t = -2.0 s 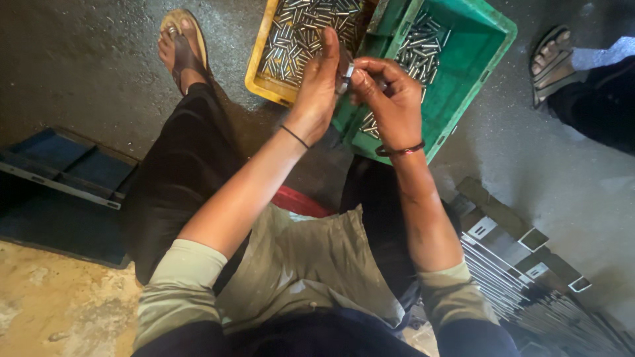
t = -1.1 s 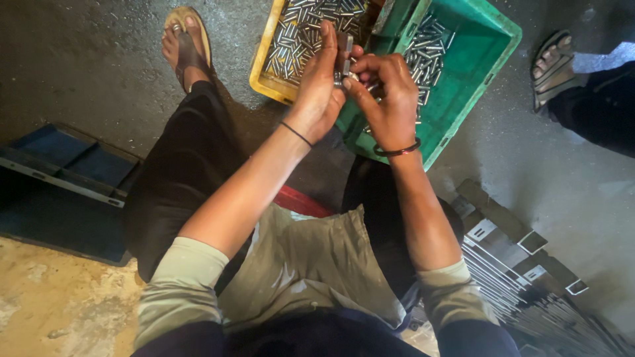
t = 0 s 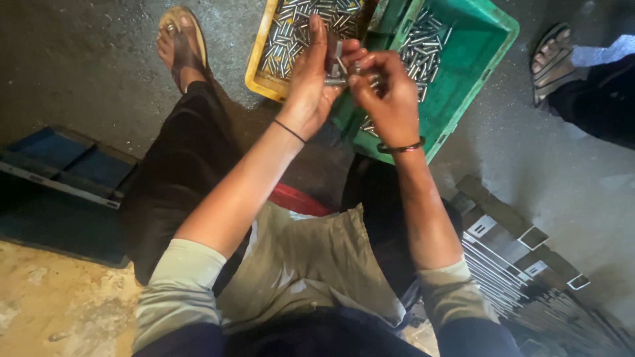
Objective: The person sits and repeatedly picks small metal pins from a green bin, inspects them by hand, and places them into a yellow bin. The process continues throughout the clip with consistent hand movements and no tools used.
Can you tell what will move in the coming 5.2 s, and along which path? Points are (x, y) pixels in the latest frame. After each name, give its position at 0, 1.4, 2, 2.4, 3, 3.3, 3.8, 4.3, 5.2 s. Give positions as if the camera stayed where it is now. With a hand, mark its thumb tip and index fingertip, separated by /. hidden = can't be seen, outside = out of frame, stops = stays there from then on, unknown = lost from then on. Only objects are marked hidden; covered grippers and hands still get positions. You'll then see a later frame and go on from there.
slotted metal gauge plate: (336, 58) (340, 63) (349, 74) (335, 59) (344, 56) (352, 64) (341, 44) (341, 49) (350, 63)
left hand: (313, 26)/(353, 48) (316, 29)/(360, 50) (330, 32)/(369, 57) (313, 23)/(348, 37) (323, 21)/(368, 45) (337, 22)/(367, 49) (314, 5)/(362, 34) (322, 13)/(358, 38) (331, 13)/(381, 35)
right hand: (351, 82)/(361, 68) (356, 82)/(355, 69) (364, 74)/(355, 65) (385, 65)/(370, 71) (373, 73)/(371, 65) (364, 71)/(364, 61) (360, 68)/(360, 68) (358, 81)/(358, 73) (360, 70)/(362, 62)

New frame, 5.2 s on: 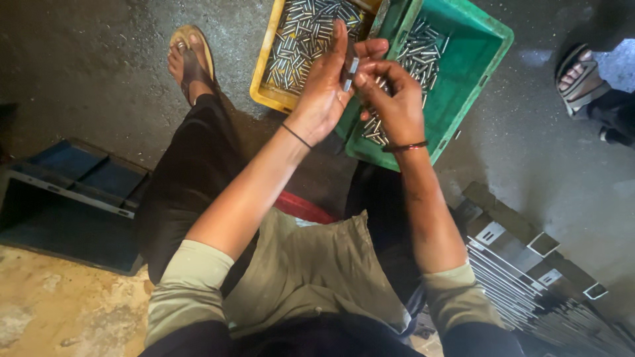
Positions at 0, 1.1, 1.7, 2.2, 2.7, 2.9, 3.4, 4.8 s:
slotted metal gauge plate: (350, 72) (353, 73) (357, 75) (349, 72) (321, 32) (335, 22) (348, 4) (349, 16)
handful of metal pins: (380, 84) (378, 84) (373, 88) (374, 83) (348, 67) hidden hidden hidden
left hand: (331, 27)/(379, 45) (338, 39)/(362, 62) (342, 29)/(383, 55) (332, 30)/(362, 61) (296, 13)/(318, 29) (313, 10)/(331, 18) (337, 12)/(348, 5) (341, 22)/(350, 22)
right hand: (361, 78)/(362, 71) (362, 79)/(360, 68) (351, 85)/(352, 81) (363, 81)/(360, 69) (368, 71)/(374, 37) (417, 44)/(428, 23) (382, 59)/(392, 37) (390, 96)/(402, 87)

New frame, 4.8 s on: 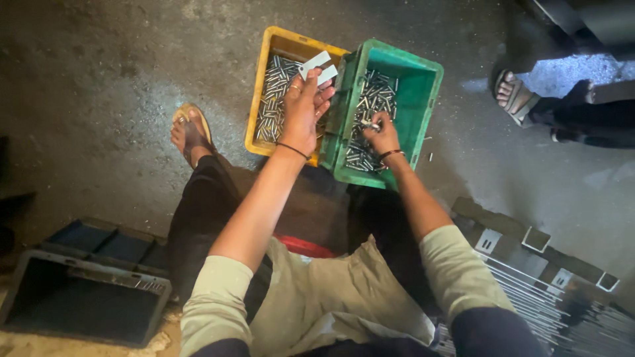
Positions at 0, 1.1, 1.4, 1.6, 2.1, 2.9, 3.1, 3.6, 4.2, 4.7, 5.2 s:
slotted metal gauge plate: (319, 68) (412, 71) (392, 84) (377, 88) (367, 86) (348, 86) (352, 88) (345, 82) (351, 95) (355, 91) (329, 83)
handful of metal pins: (371, 124) (411, 106) (397, 112) (377, 115) (354, 114) (337, 114) (338, 122) (336, 115) (339, 121) (342, 118) (326, 111)
left hand: (314, 73)/(320, 73) (398, 79)/(424, 86) (380, 82)/(397, 85) (364, 81)/(383, 85) (353, 73)/(371, 88) (332, 75)/(349, 84) (341, 80)/(351, 87) (331, 73)/(347, 81) (340, 78)/(353, 91) (342, 73)/(358, 88) (312, 70)/(328, 85)
right hand: (366, 129)/(374, 120) (422, 107)/(431, 102) (417, 105)/(424, 99) (400, 101)/(414, 90) (393, 90)/(384, 83) (364, 92)/(368, 86) (345, 102)/(366, 83) (382, 85)/(373, 70) (365, 93)/(361, 85) (373, 91)/(368, 86) (375, 93)/(371, 89)

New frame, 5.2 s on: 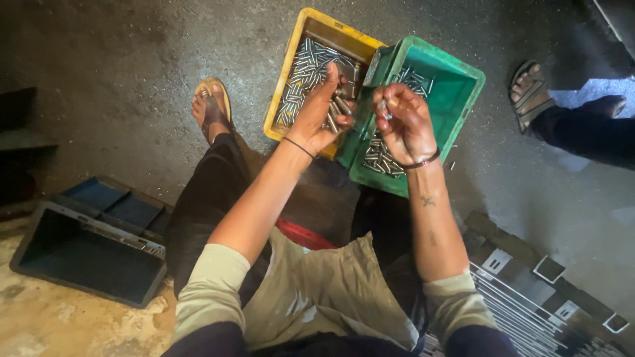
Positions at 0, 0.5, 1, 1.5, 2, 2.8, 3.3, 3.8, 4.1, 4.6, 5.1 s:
slotted metal gauge plate: (345, 79) (353, 87) (359, 93) (356, 90) (346, 83) (333, 85) (349, 91) (337, 83) (337, 83) (348, 92) (353, 101)
handful of metal pins: (337, 109) (341, 116) (344, 122) (340, 118) (337, 116) (333, 112) (341, 113) (337, 109) (333, 111) (341, 114) (339, 121)
left hand: (329, 64)/(344, 82) (335, 72)/(350, 88) (345, 74)/(365, 93) (341, 71)/(355, 93) (330, 68)/(345, 87) (320, 71)/(344, 86) (331, 71)/(355, 92) (319, 69)/(344, 86) (322, 70)/(346, 84) (333, 70)/(352, 96) (342, 74)/(358, 102)
right hand: (390, 99)/(387, 94) (362, 112)/(362, 103) (378, 98)/(370, 92) (380, 98)/(373, 94) (387, 93)/(375, 103) (367, 102)/(357, 96) (367, 99)/(362, 93) (381, 90)/(370, 98) (342, 116)/(350, 108) (361, 105)/(361, 100) (364, 105)/(370, 95)

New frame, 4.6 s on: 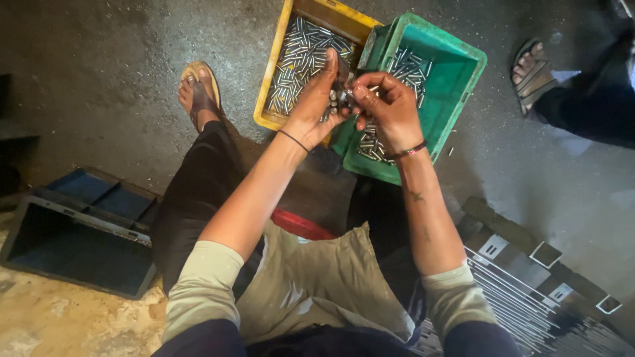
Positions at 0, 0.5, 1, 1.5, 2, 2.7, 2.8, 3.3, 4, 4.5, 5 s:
slotted metal gauge plate: (343, 77) (349, 86) (311, 55) (329, 71) (336, 75) (343, 79) (345, 80) (341, 76) (344, 81) (340, 78) (348, 82)
handful of metal pins: (336, 101) (334, 108) (314, 84) (323, 98) (328, 103) (332, 106) (332, 106) (334, 103) (331, 110) (327, 106) (332, 111)
left hand: (326, 53)/(347, 82) (337, 58)/(354, 87) (287, 36)/(314, 58) (306, 51)/(342, 70) (319, 54)/(358, 64) (325, 59)/(362, 74) (326, 59)/(364, 75) (321, 58)/(358, 70) (326, 62)/(364, 71) (323, 57)/(356, 72) (332, 60)/(361, 74)
right hand: (357, 91)/(357, 86) (360, 91)/(367, 80) (367, 103)/(368, 86) (340, 100)/(348, 81) (348, 88)/(355, 74) (360, 89)/(357, 77) (361, 90)/(357, 80) (403, 78)/(379, 88) (349, 98)/(356, 79) (361, 91)/(362, 84) (362, 89)/(360, 79)

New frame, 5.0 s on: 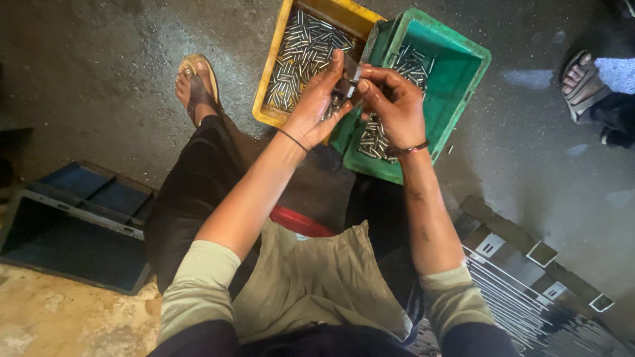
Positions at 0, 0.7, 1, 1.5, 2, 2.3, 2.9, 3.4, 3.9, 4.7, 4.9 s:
slotted metal gauge plate: (349, 76) (359, 95) (359, 97) (346, 77) (348, 78) (344, 74) (345, 81) (340, 74) (350, 83) (338, 70) (343, 78)
handful of metal pins: (332, 106) (336, 119) (336, 119) (331, 104) (333, 104) (332, 102) (330, 110) (328, 104) (331, 108) (329, 101) (330, 107)
left hand: (333, 54)/(362, 69) (353, 71)/(372, 94) (353, 71)/(374, 90) (327, 53)/(356, 70) (330, 57)/(357, 73) (328, 52)/(362, 67) (331, 59)/(350, 77) (324, 53)/(362, 68) (335, 57)/(368, 72) (321, 48)/(362, 65) (326, 53)/(366, 73)
right hand: (364, 85)/(361, 74) (368, 100)/(362, 81) (375, 90)/(369, 78) (379, 83)/(371, 75) (363, 87)/(360, 78) (393, 77)/(378, 86) (353, 103)/(361, 84) (371, 86)/(367, 79) (363, 85)/(358, 81) (373, 87)/(361, 79) (376, 88)/(357, 80)

